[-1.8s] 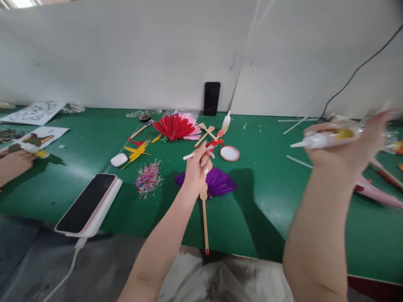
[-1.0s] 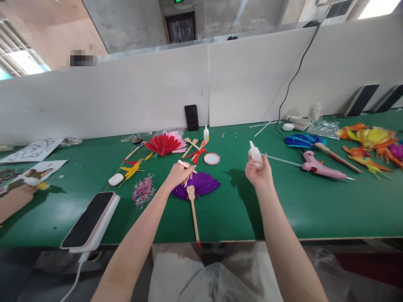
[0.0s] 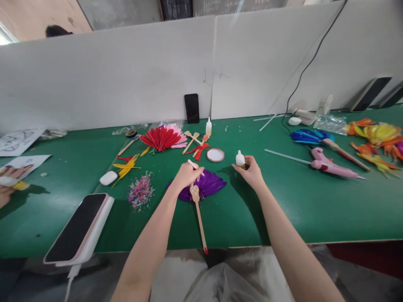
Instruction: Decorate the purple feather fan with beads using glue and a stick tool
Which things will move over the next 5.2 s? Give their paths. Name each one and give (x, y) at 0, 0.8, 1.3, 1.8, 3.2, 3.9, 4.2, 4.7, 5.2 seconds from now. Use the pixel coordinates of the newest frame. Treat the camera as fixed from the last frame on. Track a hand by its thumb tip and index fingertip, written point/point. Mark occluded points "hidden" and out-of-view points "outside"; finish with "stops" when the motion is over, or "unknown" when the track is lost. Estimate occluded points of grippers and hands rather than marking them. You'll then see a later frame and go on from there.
right hand: (233, 165)/(242, 160) (250, 158)/(261, 152) (216, 175)/(209, 179) (216, 174)/(210, 178) (216, 179)/(210, 183) (214, 181)/(207, 183) stops

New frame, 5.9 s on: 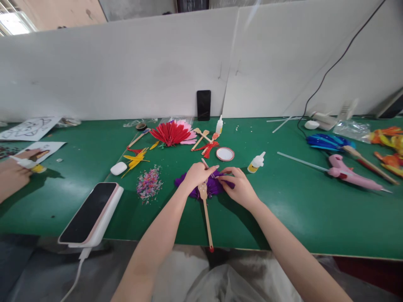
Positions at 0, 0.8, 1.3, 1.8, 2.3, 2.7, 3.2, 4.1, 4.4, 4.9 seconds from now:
right hand: (223, 181)/(216, 180) (223, 180)/(216, 177) (212, 192)/(214, 173) (211, 193)/(213, 176) (211, 193)/(213, 177) (210, 193)/(213, 177) (208, 194)/(214, 177) (216, 186)/(213, 177) (220, 184)/(213, 177) (217, 189)/(214, 177)

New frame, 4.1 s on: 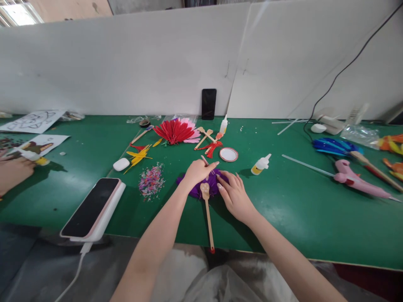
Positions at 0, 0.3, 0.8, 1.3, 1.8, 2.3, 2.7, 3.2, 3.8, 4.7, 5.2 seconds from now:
pale pink stick tool: (206, 163) (205, 162) (205, 162) (205, 162) (206, 162) (205, 162) (205, 162) (205, 162) (205, 161) (218, 167) (221, 167)
left hand: (220, 163)/(208, 176) (219, 162)/(207, 176) (218, 161)/(208, 175) (218, 161)/(208, 175) (218, 161)/(209, 176) (218, 161)/(208, 176) (218, 160)/(208, 175) (218, 160)/(209, 175) (218, 160)/(210, 175) (232, 167)/(220, 180) (233, 164)/(222, 181)
right hand: (220, 187)/(216, 177) (223, 184)/(216, 177) (220, 189)/(217, 177) (217, 195)/(216, 176) (218, 193)/(216, 176) (217, 194)/(214, 177) (220, 190)/(213, 178) (218, 192)/(215, 177) (223, 185)/(224, 170) (230, 179)/(230, 178) (232, 180)/(232, 178)

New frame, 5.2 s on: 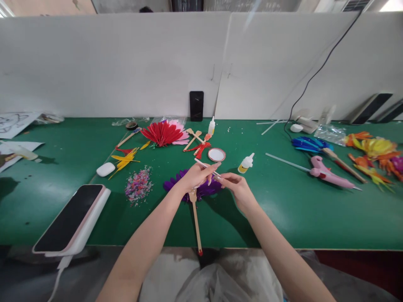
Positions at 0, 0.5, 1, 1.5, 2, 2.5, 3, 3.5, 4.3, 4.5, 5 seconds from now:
left hand: (219, 164)/(209, 181) (220, 166)/(209, 181) (220, 167)/(209, 182) (221, 172)/(212, 183) (220, 173)/(209, 185) (220, 172)/(208, 184) (217, 169)/(206, 181) (219, 169)/(208, 182) (218, 165)/(210, 178) (217, 163)/(208, 178) (216, 161)/(206, 180)
right hand: (218, 180)/(219, 178) (220, 181)/(217, 179) (223, 185)/(216, 180) (223, 187)/(217, 186) (223, 188)/(216, 186) (221, 187)/(215, 188) (221, 189)/(213, 187) (222, 186)/(213, 184) (223, 178)/(217, 178) (223, 178)/(217, 177) (224, 183)/(216, 177)

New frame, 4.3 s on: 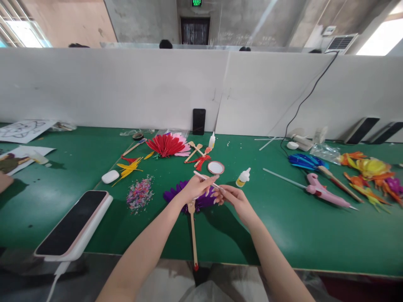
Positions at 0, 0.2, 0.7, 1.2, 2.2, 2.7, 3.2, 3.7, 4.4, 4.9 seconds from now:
pale pink stick tool: (208, 180) (208, 180) (206, 178) (208, 181) (207, 178) (208, 180) (208, 179) (206, 178) (212, 185) (212, 188)
left hand: (217, 177)/(208, 189) (215, 176)/(207, 189) (214, 174)/(205, 191) (219, 179)/(211, 191) (215, 174)/(209, 190) (218, 175)/(209, 191) (218, 175)/(210, 190) (216, 174)/(208, 188) (221, 181)/(213, 192) (224, 187)/(213, 199)
right hand: (221, 190)/(215, 190) (221, 190)/(215, 189) (221, 194)/(214, 189) (222, 190)/(219, 187) (224, 188)/(218, 187) (221, 190)/(216, 187) (223, 191)/(218, 188) (224, 187)/(219, 187) (223, 195)/(216, 197) (221, 200)/(216, 205)

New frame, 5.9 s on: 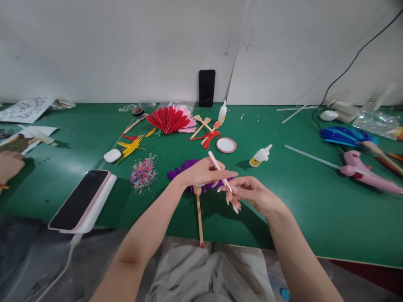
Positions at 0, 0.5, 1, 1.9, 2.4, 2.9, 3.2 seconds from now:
pale pink stick tool: (220, 171) (219, 170) (219, 170) (217, 164) (216, 160) (217, 161) (218, 163)
left hand: (236, 177)/(218, 181) (233, 175)/(214, 179) (235, 175)/(215, 179) (230, 162)/(215, 174) (230, 157)/(214, 169) (232, 158)/(220, 169) (234, 159)/(219, 171)
right hand: (231, 190)/(226, 193) (226, 187)/(224, 193) (230, 188)/(223, 188) (228, 180)/(224, 184) (230, 180)/(222, 179) (227, 186)/(221, 181) (224, 191)/(218, 187)

